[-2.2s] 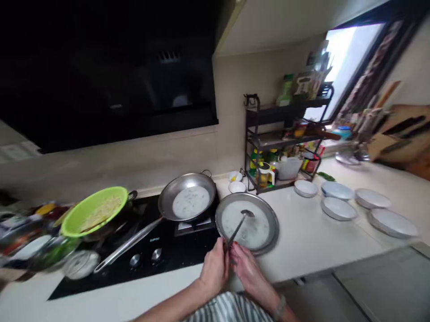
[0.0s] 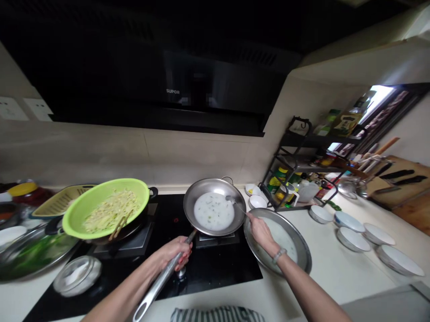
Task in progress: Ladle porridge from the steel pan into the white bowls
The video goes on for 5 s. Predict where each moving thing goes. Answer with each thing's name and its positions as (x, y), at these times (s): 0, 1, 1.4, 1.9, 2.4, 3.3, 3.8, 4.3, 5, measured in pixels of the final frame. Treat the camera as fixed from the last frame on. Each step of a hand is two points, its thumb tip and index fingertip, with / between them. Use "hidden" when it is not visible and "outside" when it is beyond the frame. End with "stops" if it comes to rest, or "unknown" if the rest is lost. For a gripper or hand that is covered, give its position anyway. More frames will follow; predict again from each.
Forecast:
steel ladle: (240, 208) (244, 215) (235, 202) (231, 201) (230, 209) (226, 209) (246, 225) (255, 230) (290, 247)
left hand: (189, 253)/(189, 247) (202, 260)/(197, 254) (203, 261)/(199, 255) (204, 262)/(200, 257) (203, 262)/(200, 257) (203, 262)/(202, 257) stops
right hand: (256, 225)/(247, 213) (254, 225)/(249, 219) (247, 215)/(239, 206) (245, 210)/(237, 203) (245, 211)/(237, 208) (244, 217)/(233, 212) (261, 233)/(253, 229) (270, 240)/(265, 236) (309, 272)/(298, 259)

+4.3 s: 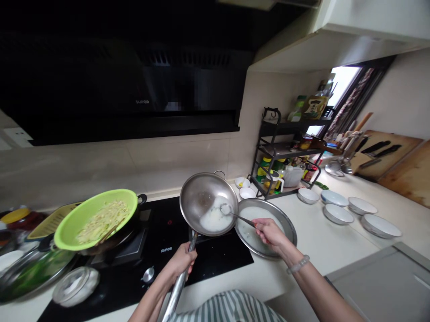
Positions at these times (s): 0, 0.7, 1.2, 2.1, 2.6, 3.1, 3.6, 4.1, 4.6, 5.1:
steel ladle: (242, 219) (277, 229) (275, 228) (245, 220) (249, 225) (275, 231) (267, 224) (242, 226) (245, 226) (253, 226)
right hand: (255, 226)/(251, 223) (294, 249)/(285, 239) (292, 248)/(284, 238) (254, 227)/(249, 224) (262, 234)/(259, 230) (291, 252)/(284, 243) (282, 241)/(276, 234) (251, 236)/(247, 231) (256, 234)/(252, 230) (270, 237)/(266, 232)

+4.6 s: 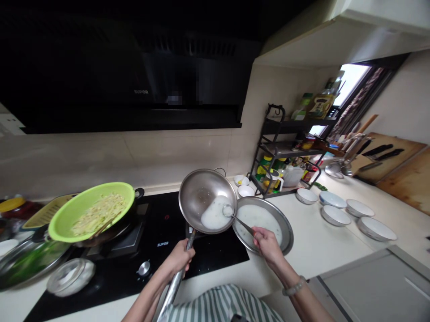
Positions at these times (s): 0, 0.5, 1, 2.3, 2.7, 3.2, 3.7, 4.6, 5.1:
steel ladle: (243, 224) (251, 224) (275, 228) (241, 225) (241, 226) (251, 224) (276, 229) (241, 221) (244, 226)
right hand: (253, 232)/(249, 228) (267, 236)/(263, 231) (290, 246)/(283, 238) (253, 234)/(248, 231) (255, 235)/(251, 232) (268, 236)/(264, 232) (289, 251)/(283, 240) (254, 238)/(247, 229) (257, 236)/(252, 232)

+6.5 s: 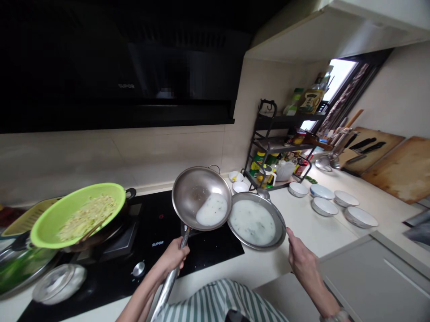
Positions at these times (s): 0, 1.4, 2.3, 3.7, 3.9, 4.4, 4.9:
steel ladle: (277, 214) (238, 221) (265, 224) (237, 214) (237, 217) (250, 219) (272, 223)
right hand: (289, 243)/(283, 231) (251, 230)/(247, 227) (279, 241)/(274, 234) (247, 222)/(243, 219) (247, 224)/(244, 221) (266, 231)/(263, 226) (286, 242)/(281, 235)

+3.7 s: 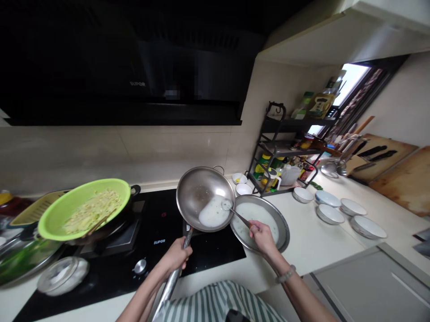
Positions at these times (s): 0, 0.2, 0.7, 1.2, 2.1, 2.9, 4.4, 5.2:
steel ladle: (241, 216) (240, 219) (254, 222) (276, 228) (239, 215) (240, 221) (262, 220) (237, 212)
right hand: (250, 225)/(246, 222) (250, 228)/(247, 224) (270, 236)/(266, 230) (290, 248)/(284, 241) (248, 230)/(242, 222) (250, 230)/(247, 226) (275, 238)/(270, 231) (246, 219)/(241, 215)

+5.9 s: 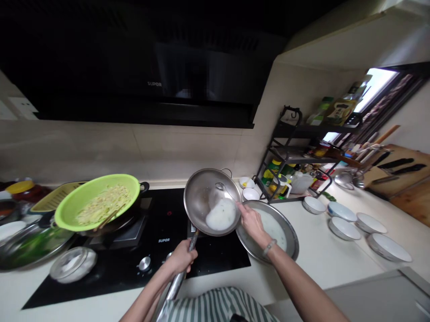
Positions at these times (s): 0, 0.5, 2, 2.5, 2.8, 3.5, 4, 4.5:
steel ladle: (231, 199) (240, 211) (274, 234) (282, 235) (258, 228) (241, 222) (247, 228) (270, 235)
right hand: (246, 216)/(237, 204) (250, 221)/(244, 215) (291, 253)/(284, 246) (296, 263)/(289, 252) (273, 247)/(268, 240) (251, 230)/(247, 228) (261, 239)/(258, 235) (288, 252)/(284, 246)

